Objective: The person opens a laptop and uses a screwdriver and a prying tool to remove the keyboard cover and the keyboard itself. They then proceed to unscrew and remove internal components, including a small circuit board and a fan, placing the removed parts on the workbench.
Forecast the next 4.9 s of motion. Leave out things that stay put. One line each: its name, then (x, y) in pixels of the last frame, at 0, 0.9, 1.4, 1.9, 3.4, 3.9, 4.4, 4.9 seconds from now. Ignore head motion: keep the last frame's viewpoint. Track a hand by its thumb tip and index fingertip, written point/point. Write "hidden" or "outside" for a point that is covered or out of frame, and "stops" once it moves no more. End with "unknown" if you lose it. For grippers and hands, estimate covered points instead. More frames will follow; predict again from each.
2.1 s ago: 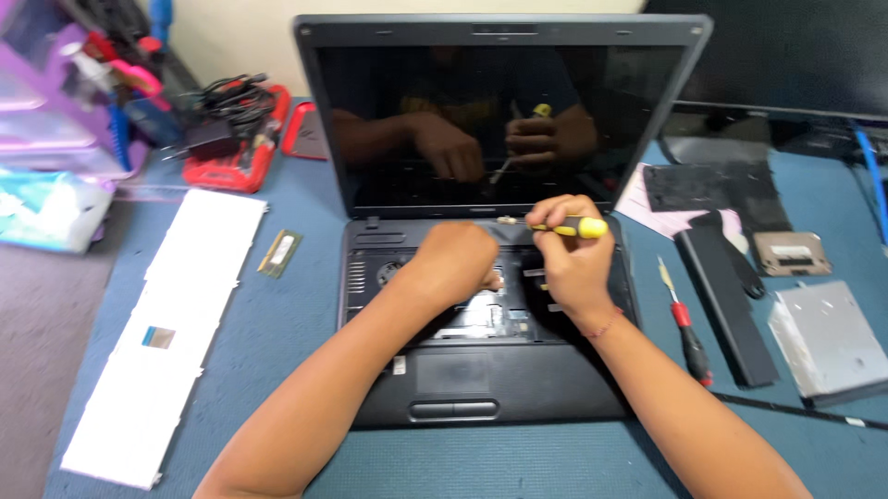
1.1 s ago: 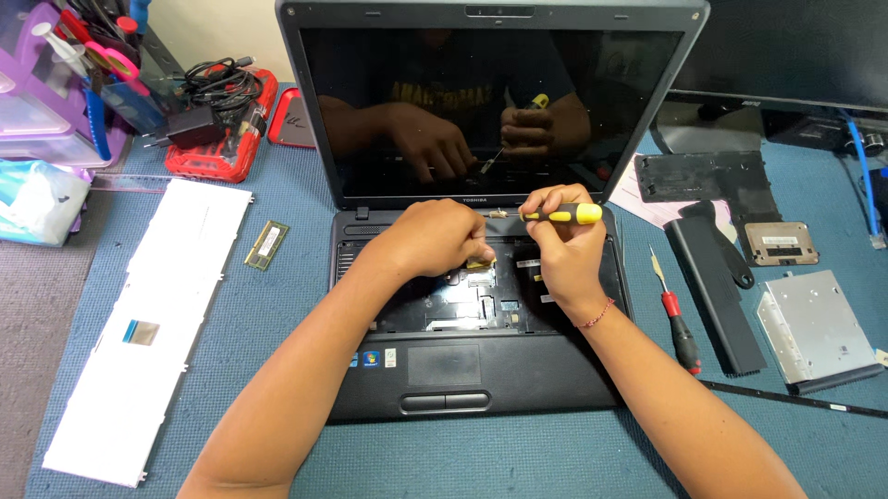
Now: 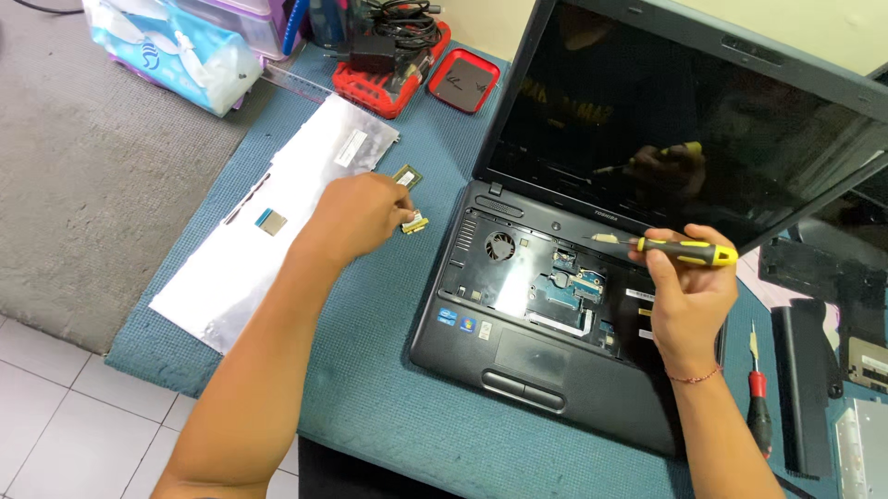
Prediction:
yellow and black screwdriver: (677, 249) (588, 289) (608, 279) (613, 276) (685, 239) (673, 247) stops
left hand: (407, 212)/(401, 220) (523, 264)/(512, 261) (412, 222)/(406, 222) (410, 227)/(409, 223) (534, 255)/(538, 247) (576, 269)/(570, 252) stops
right hand: (655, 252)/(686, 234) (566, 294)/(594, 293) (588, 285)/(615, 279) (592, 283)/(620, 270) (680, 236)/(692, 215) (667, 242)/(679, 215) (660, 250)/(671, 222) (662, 251)/(674, 223)

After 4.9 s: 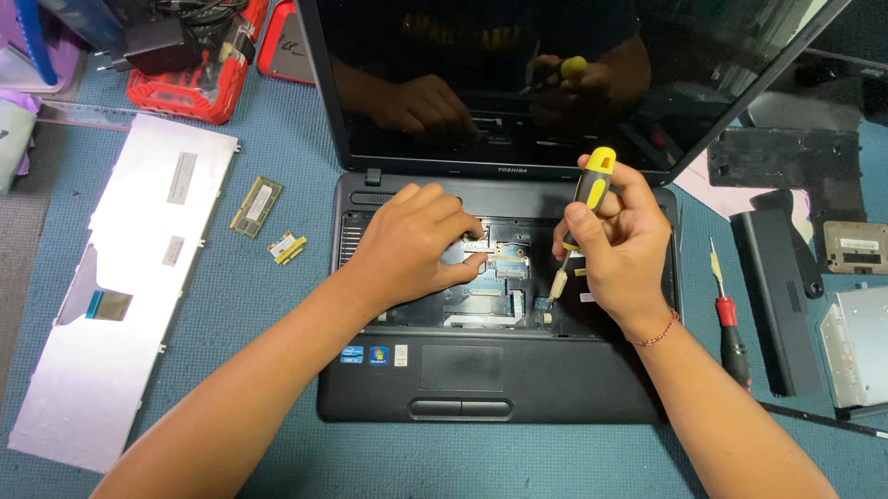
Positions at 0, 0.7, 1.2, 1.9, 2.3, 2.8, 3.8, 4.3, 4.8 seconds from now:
yellow and black screwdriver: (587, 198) (589, 198) (589, 198) (591, 198) (584, 204) (589, 207) (858, 211) (752, 245) (716, 266)
left hand: (485, 245)/(473, 237) (486, 246)/(474, 233) (463, 231)/(470, 232) (450, 228)/(465, 243) (399, 177)/(426, 177) (417, 188)/(440, 192) (447, 241)/(468, 248) (442, 241)/(457, 252) (443, 246)/(461, 256)
right hand: (576, 204)/(586, 161) (577, 205)/(587, 161) (578, 204)/(587, 161) (580, 202)/(589, 162) (573, 202)/(582, 160) (577, 200)/(591, 161) (848, 183)/(855, 160) (714, 239)/(737, 180) (687, 262)/(703, 213)

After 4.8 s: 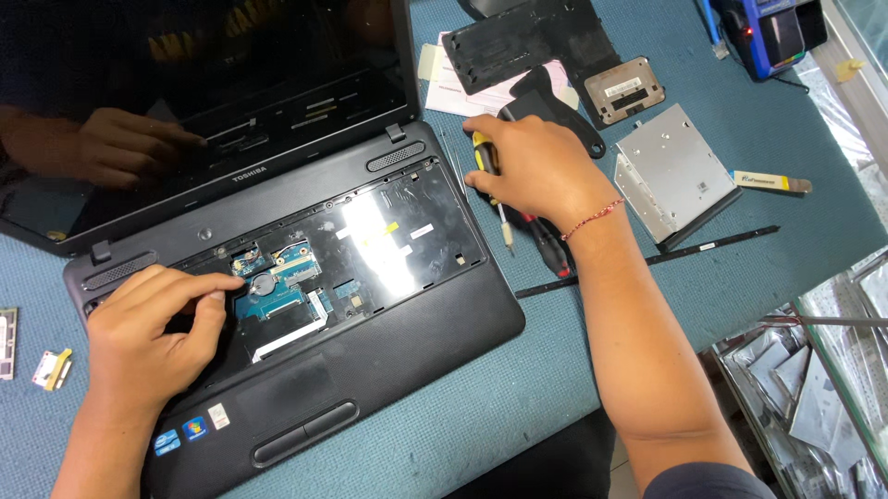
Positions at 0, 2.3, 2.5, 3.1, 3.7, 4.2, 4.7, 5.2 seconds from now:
yellow and black screwdriver: (490, 173) (496, 215) stops
flat metal prying tool: (771, 182) (783, 172) (806, 143) (438, 122) (480, 130) (480, 136) (490, 104) (457, 150)
left hand: (210, 285)/(235, 286) (192, 263)/(205, 254) (206, 274)/(221, 274) (226, 279)/(229, 280) stops
right hand: (472, 180)/(470, 126) (761, 168)/(771, 167) (789, 144)/(809, 139) (433, 146)/(467, 139) (482, 175)/(495, 140) (491, 175)/(502, 148) (491, 117)/(512, 138) (457, 157)/(460, 138)

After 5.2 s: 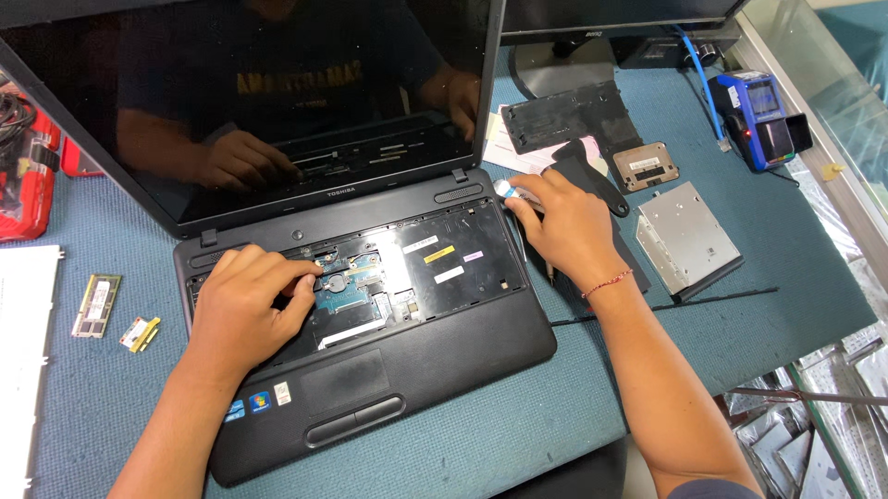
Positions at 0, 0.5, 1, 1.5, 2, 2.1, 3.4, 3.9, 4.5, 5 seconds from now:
flat metal prying tool: (513, 193) (513, 193) (511, 196) (507, 200) (509, 201) (510, 202) (510, 203) (510, 211) (515, 227) (520, 228)
left hand: (315, 271)/(315, 276) (315, 272)/(314, 275) (308, 277)/(318, 275) (299, 277)/(307, 274) (303, 280)/(312, 274) (304, 280)/(312, 274) (552, 366)/(551, 320) (551, 394)/(549, 338) (557, 371)/(548, 338) (556, 386)/(544, 333)
right hand: (511, 198)/(514, 185) (510, 204)/(510, 186) (524, 196)/(514, 190) (520, 208)/(508, 191) (524, 207)/(511, 196) (526, 203)/(514, 199) (521, 207)/(512, 206) (517, 210)/(512, 213) (517, 227)/(520, 241) (527, 228)/(531, 244)

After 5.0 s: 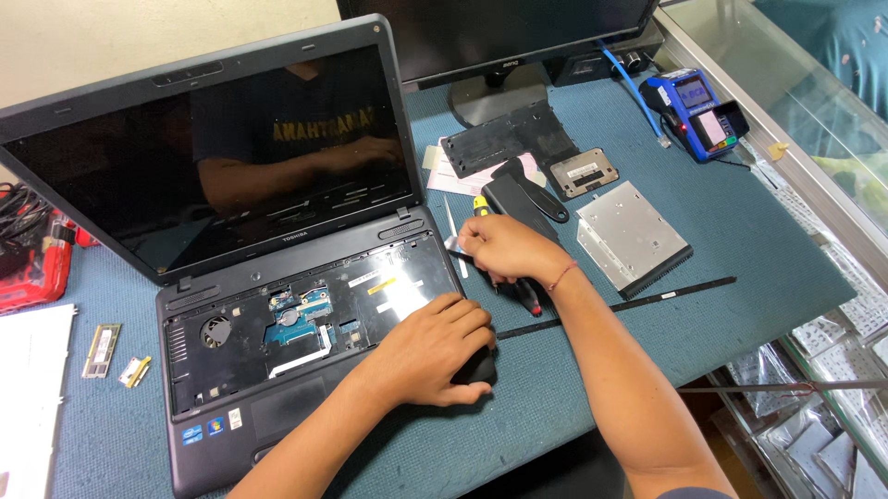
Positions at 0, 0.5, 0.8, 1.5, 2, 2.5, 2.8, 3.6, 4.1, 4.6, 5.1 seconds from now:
flat metal prying tool: (457, 245) (461, 257) (447, 234) (442, 212) (444, 209) hidden hidden hidden hidden hidden hidden
black laptop palm rest cover: (322, 342) (322, 342) (322, 342) (322, 342) (322, 342) (322, 342) (322, 342) (319, 334) (312, 334) (306, 334) (280, 336)
left hand: (494, 389)/(483, 340) (479, 391)/(481, 335) (479, 388)/(482, 335) (485, 381)/(484, 334) (485, 379)/(485, 334) (482, 374)/(489, 330) (483, 375)/(490, 331) (489, 371)/(489, 337) (491, 379)/(486, 334) (483, 380)/(479, 336) (470, 394)/(466, 338)
right hand: (463, 245)/(469, 259) (466, 254)/(470, 267) (453, 233)/(451, 243) (448, 215)/(444, 220) (447, 215)/(431, 206) (452, 213)/(436, 206) (454, 212)/(440, 204) (442, 212)/(435, 209) (438, 203)/(430, 205) (446, 201)/(434, 193) (436, 215)/(423, 210)

